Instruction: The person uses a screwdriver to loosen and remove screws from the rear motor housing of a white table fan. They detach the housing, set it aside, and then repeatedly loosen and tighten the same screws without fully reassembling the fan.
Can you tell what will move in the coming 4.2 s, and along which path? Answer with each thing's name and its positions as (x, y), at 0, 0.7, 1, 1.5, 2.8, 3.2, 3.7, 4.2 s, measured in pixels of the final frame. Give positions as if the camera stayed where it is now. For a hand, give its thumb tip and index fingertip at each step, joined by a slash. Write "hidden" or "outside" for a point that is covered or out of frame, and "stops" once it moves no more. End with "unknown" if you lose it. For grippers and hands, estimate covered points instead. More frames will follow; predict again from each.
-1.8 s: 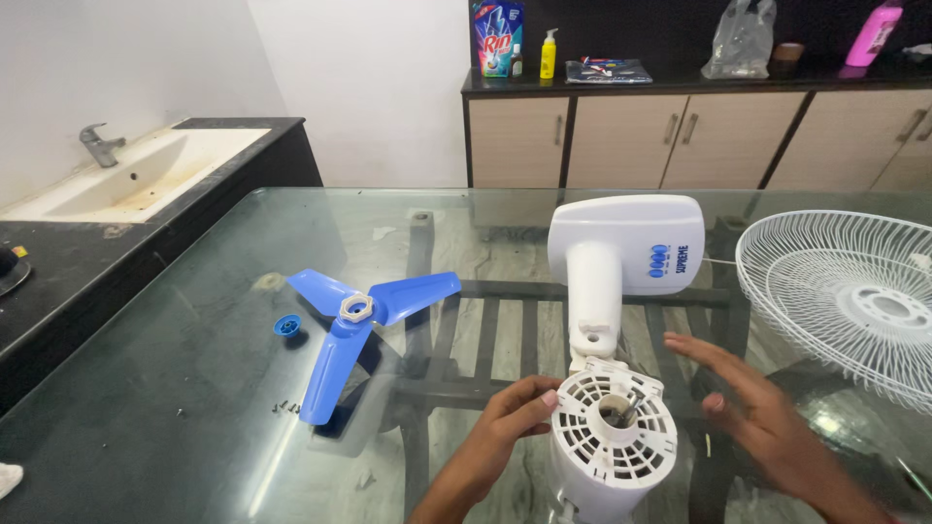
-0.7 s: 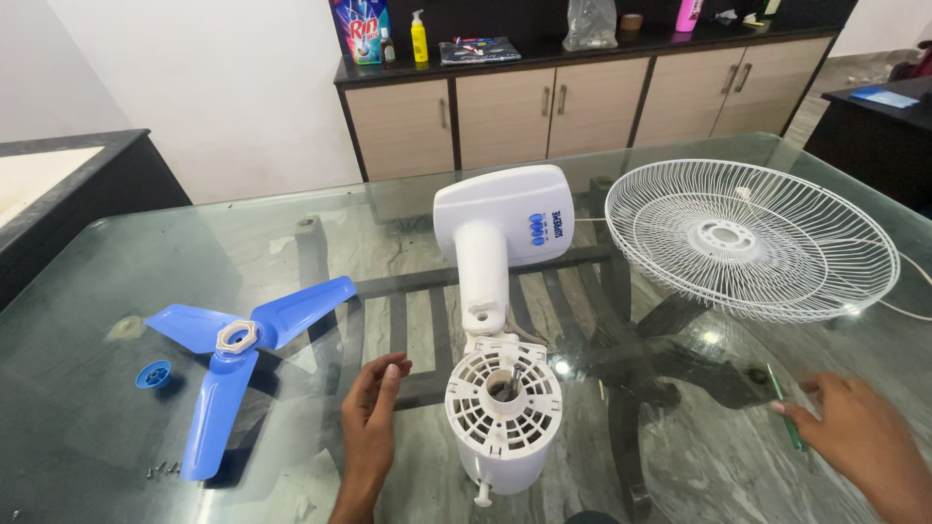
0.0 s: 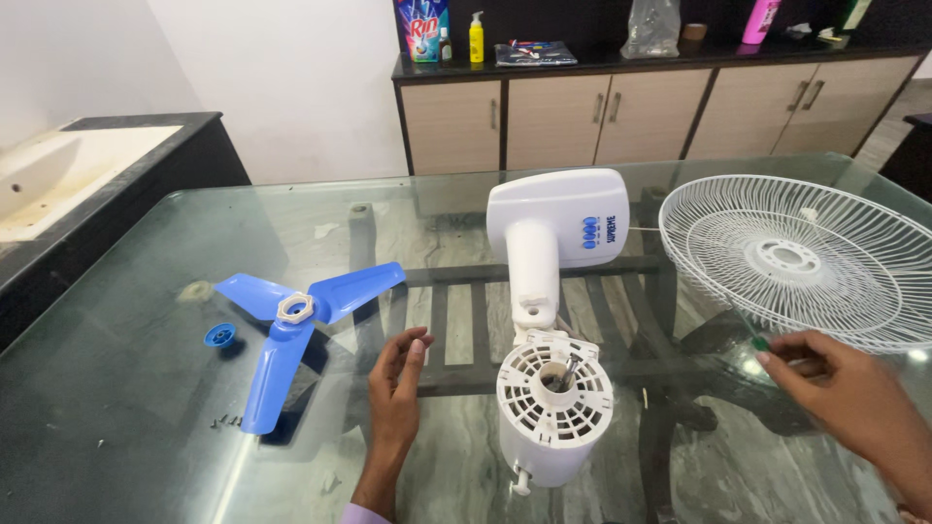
white table fan body: (534, 307) (534, 307) (524, 295) (523, 289) (518, 267) (518, 266) (522, 320) (505, 274)
green screwdriver: (759, 341) (555, 273) (519, 294) (489, 295) (419, 334) (427, 339) (434, 299) (482, 299)
left hand: (416, 346)/(423, 332) (458, 380)/(447, 319) (512, 456)/(490, 342) (518, 463)/(499, 346) (519, 455)/(509, 371) (519, 455)/(512, 372) (527, 471)/(492, 339) (527, 469)/(499, 340)
right hand: (765, 368)/(781, 364) (576, 265)/(561, 256) (540, 278)/(530, 269) (508, 289)/(491, 284) (414, 333)/(435, 318) (423, 333)/(437, 324) (446, 301)/(444, 283) (480, 286)/(494, 282)

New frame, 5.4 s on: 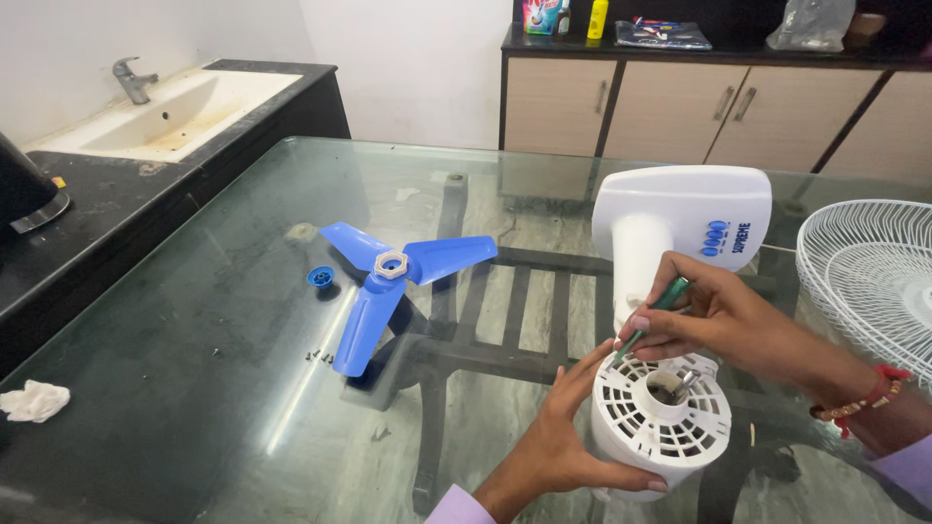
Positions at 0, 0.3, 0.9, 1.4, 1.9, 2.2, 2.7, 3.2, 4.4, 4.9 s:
white table fan body: (638, 295) (643, 305) (646, 306) (646, 308) (645, 301) (643, 299) (658, 307) (667, 308) (686, 306) (691, 294)
green screwdriver: (648, 320) (670, 339) (681, 350) (687, 346) (655, 344) (658, 333) (759, 309) (769, 356) (774, 361) (766, 374)
left hand: (649, 493)/(633, 357) (650, 494)/(632, 361) (658, 500)/(632, 366) (658, 498)/(633, 368) (656, 500)/(631, 368) (660, 498)/(635, 361) (647, 487)/(611, 342) (675, 522)/(611, 344) (616, 460)/(594, 304) (618, 473)/(586, 288)
right hand: (643, 310)/(648, 310) (665, 333)/(690, 329) (687, 348)/(705, 341) (698, 349)/(704, 332) (668, 356)/(670, 338) (662, 343)/(659, 331) (780, 294)/(773, 281) (792, 344)/(785, 335) (795, 355)/(793, 341) (787, 370)/(790, 360)

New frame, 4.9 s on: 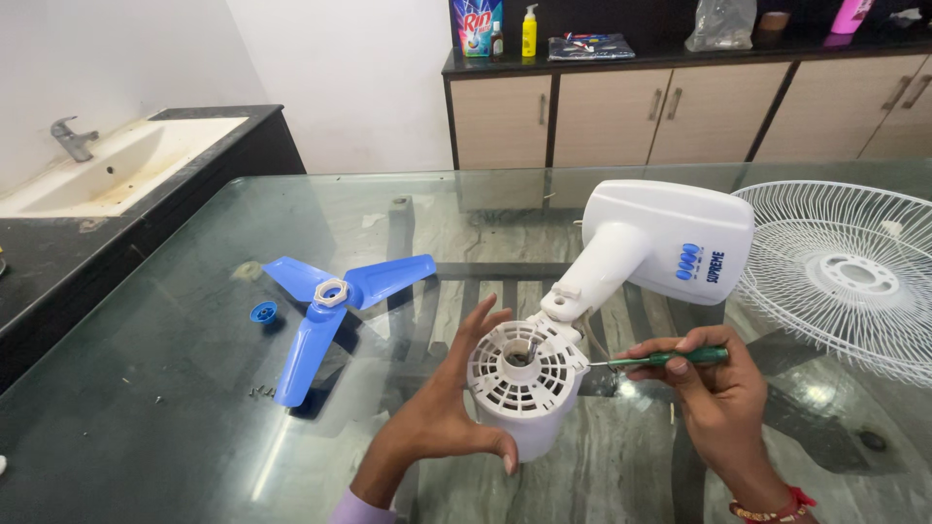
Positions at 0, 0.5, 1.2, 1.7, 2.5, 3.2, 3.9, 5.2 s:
green screwdriver: (660, 360) (650, 356) (624, 403) (644, 389) (628, 402) (647, 375) (639, 360) (666, 333)
left hand: (518, 470)/(486, 299) (541, 439)/(487, 325) (538, 437)/(493, 328) (535, 435)/(491, 328) (539, 437)/(492, 328) (537, 435)/(488, 328) (537, 436)/(490, 327) (543, 439)/(488, 327)
right hand: (676, 354)/(679, 344) (658, 355)/(670, 341) (641, 429)/(654, 424) (652, 391)/(663, 386) (641, 411)/(645, 403) (661, 380)/(666, 356) (659, 365)/(644, 348) (672, 331)/(681, 298)

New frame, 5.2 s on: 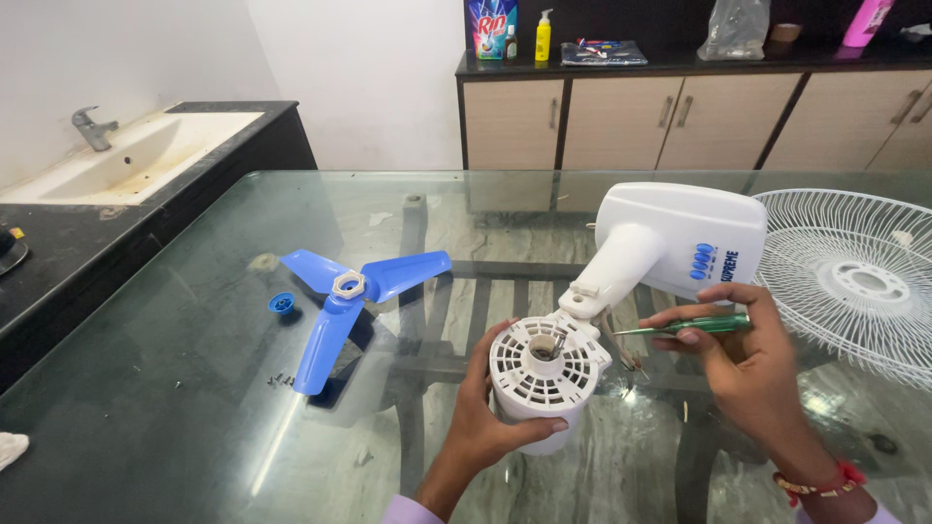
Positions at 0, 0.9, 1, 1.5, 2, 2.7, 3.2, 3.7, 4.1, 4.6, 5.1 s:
white table fan body: (591, 291) (582, 271) (580, 269) (569, 262) (570, 269) (577, 273) (577, 272) (576, 271) (579, 277) (591, 285) (585, 285)
green screwdriver: (684, 327) (601, 282) (594, 278) (584, 264) (595, 287) (603, 306) (599, 290) (589, 279) (632, 299) (673, 348) (676, 346)
left hand: (563, 428)/(507, 319) (543, 429)/(524, 316) (543, 427)/(523, 316) (534, 416)/(521, 316) (535, 417)/(520, 320) (541, 418)/(523, 326) (542, 421)/(523, 324) (542, 417)/(524, 327) (540, 421)/(515, 317) (498, 369)/(510, 307) (549, 379)/(542, 318)
right hand: (690, 326)/(700, 294) (636, 301)/(607, 273) (637, 297)/(605, 275) (605, 266)/(603, 265) (631, 301)/(616, 290) (635, 321)/(629, 310) (629, 302)/(620, 292) (615, 285)/(605, 279) (652, 298)/(649, 291) (690, 347)/(686, 339) (692, 340)/(682, 336)

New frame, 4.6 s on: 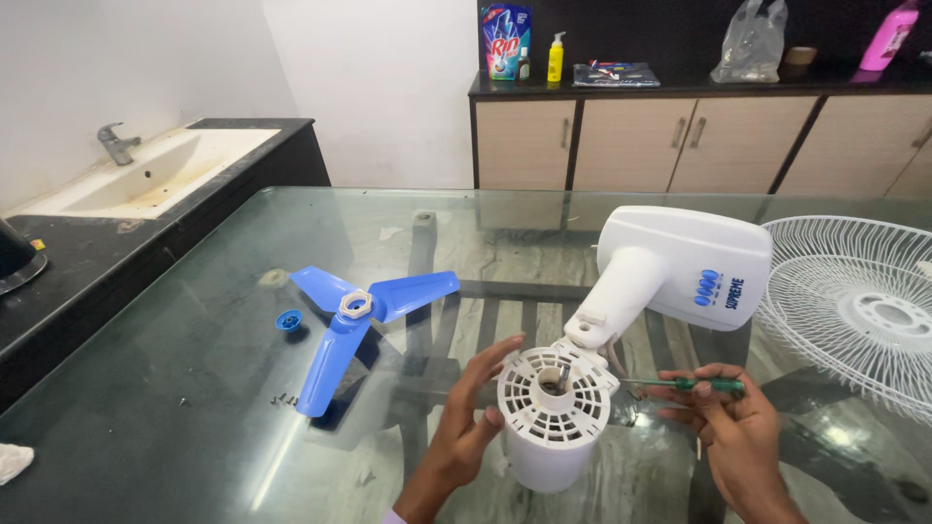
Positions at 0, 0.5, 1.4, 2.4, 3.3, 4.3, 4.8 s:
white table fan body: (597, 320) (591, 317) (608, 337) (604, 333) (656, 367) (653, 354) (654, 367)
green screwdriver: (683, 384) (686, 383) (883, 425) outside outside hidden hidden
left hand: (500, 408)/(514, 339) (553, 416)/(547, 350) (593, 454)/(509, 361) (579, 464)/(506, 366) (480, 441)/(494, 321) (526, 429)/(478, 317) (532, 471)/(478, 352)
right hand: (702, 380)/(697, 372) (704, 374)/(693, 369) (898, 431)/(902, 411) outside (603, 406)/(617, 330) (581, 387)/(589, 332) (591, 405)/(596, 355)

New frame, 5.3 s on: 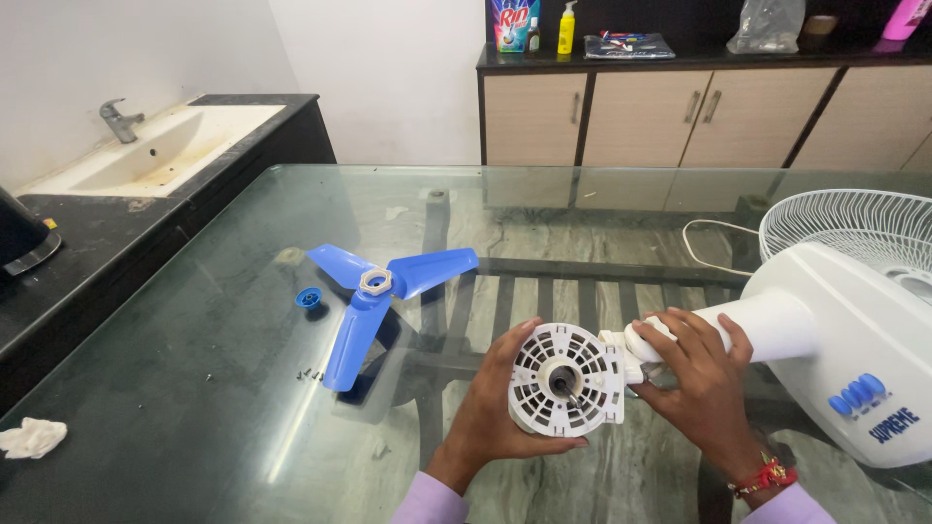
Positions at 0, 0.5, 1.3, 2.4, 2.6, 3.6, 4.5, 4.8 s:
white table fan body: (692, 338) (694, 337) (703, 337) (702, 336) (705, 335) (707, 336) (714, 339) (715, 340)
left hand: (580, 447)/(531, 324) (581, 446)/(525, 320) (582, 450)/(525, 326) (584, 444)/(525, 320) (583, 440)/(522, 315) (579, 440)/(521, 328) (578, 447)/(526, 341) (577, 446)/(526, 344)
right hand: (622, 380)/(637, 326) (626, 379)/(633, 323) (632, 384)/(609, 302) (640, 394)/(600, 294) (633, 364)/(617, 306) (650, 363)/(641, 315) stops

